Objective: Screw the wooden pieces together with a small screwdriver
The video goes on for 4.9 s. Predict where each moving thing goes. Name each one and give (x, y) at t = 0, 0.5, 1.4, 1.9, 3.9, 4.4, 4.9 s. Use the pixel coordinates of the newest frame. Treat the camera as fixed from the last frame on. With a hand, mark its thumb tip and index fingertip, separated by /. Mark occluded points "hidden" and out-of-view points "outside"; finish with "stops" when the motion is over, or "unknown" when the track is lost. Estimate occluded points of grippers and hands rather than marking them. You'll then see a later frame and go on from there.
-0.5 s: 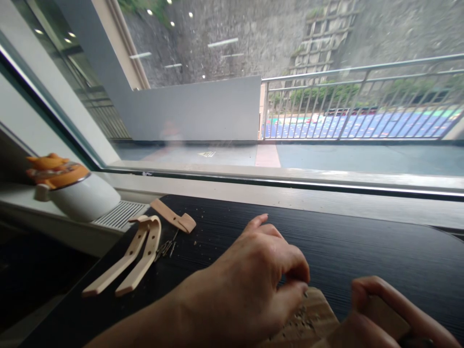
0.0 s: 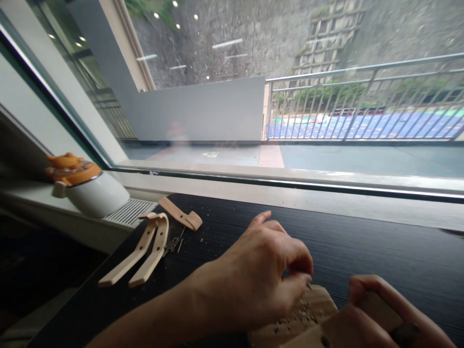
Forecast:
bent wooden leg piece: hidden (323, 297) (331, 296) (333, 294) hidden hidden (330, 296)
small black screwdriver: hidden (377, 307) (369, 304) (370, 305) hidden hidden (367, 311)
left hand: (308, 279)/(312, 287) (304, 274)/(309, 282) (318, 306)/(309, 312) (316, 300)/(316, 312) (322, 319)/(320, 317) unknown

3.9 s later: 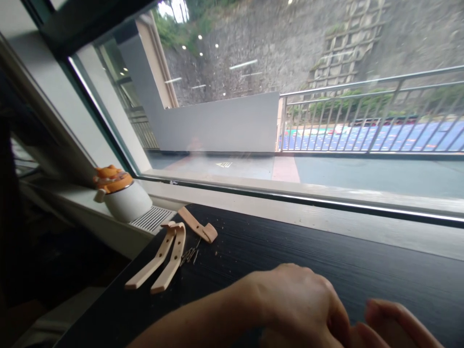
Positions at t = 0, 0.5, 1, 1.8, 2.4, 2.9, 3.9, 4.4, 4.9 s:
bent wooden leg piece: hidden hidden (360, 339) (356, 345) (359, 347) outside outside outside (357, 328)
small metal screw: hidden hidden hidden hidden outside (320, 346) outside hidden hidden

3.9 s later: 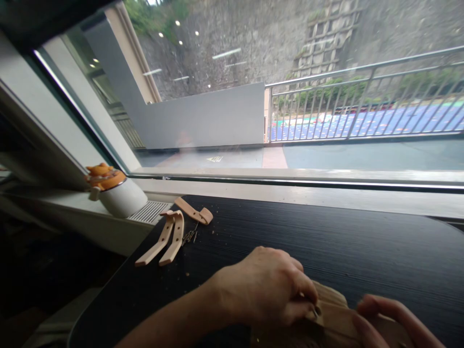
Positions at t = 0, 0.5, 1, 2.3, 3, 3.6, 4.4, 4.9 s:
bent wooden leg piece: (336, 321) (331, 316) (318, 260) (309, 238) (293, 243) stops
small black screwdriver: hidden hidden (351, 278) (346, 223) (323, 236) (322, 235) (323, 237) (322, 240)
small metal screw: (315, 313) hidden hidden hidden (284, 226) (283, 226) (280, 229) hidden
left hand: (313, 313)/(319, 312) (302, 297)/(297, 300) (297, 254)/(300, 247) (285, 216)/(287, 222) (285, 220)/(284, 225) (285, 221)/(283, 226) (283, 224)/(282, 228) (287, 237)/(287, 241)

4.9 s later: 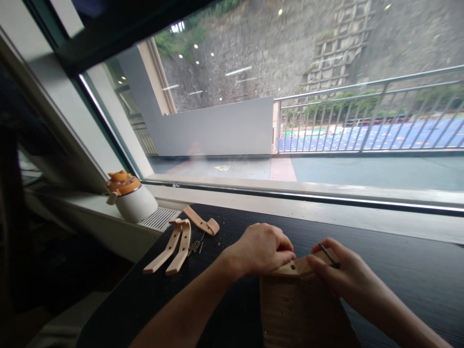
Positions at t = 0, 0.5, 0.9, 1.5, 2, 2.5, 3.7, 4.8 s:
small black screwdriver: (334, 262) (332, 263) (332, 261) (332, 262) (340, 255) (334, 260) (332, 261) (360, 222)
left hand: (295, 256)/(296, 260) (298, 265)/(298, 269) (297, 266)/(298, 270) (294, 265)/(301, 267) (292, 241)/(294, 243) (290, 244)/(291, 247) (294, 266)/(297, 271) (293, 269)/(298, 267)
right hand: (306, 257)/(311, 259) (307, 256)/(311, 257) (307, 256)/(310, 256) (307, 256)/(311, 256) (309, 246)/(314, 251) (306, 252)/(311, 258) (304, 254)/(308, 254) (352, 228)/(356, 218)

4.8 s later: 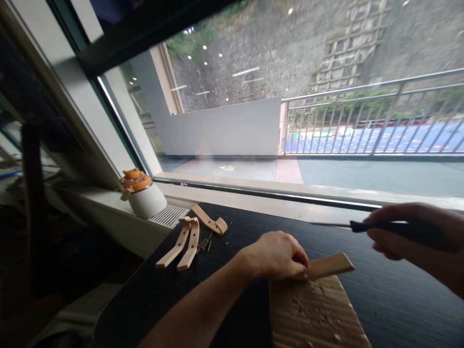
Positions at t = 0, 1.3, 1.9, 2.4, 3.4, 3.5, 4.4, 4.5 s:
small black screwdriver: (377, 227) (325, 246) (317, 241) stops
right hand: (369, 234)/(372, 224) (322, 246)/(323, 249) (313, 244)/(302, 220) (313, 243)/(306, 222) (312, 244)/(302, 225) (311, 242)/(303, 224) (310, 240)/(305, 222) (314, 242)/(304, 222)

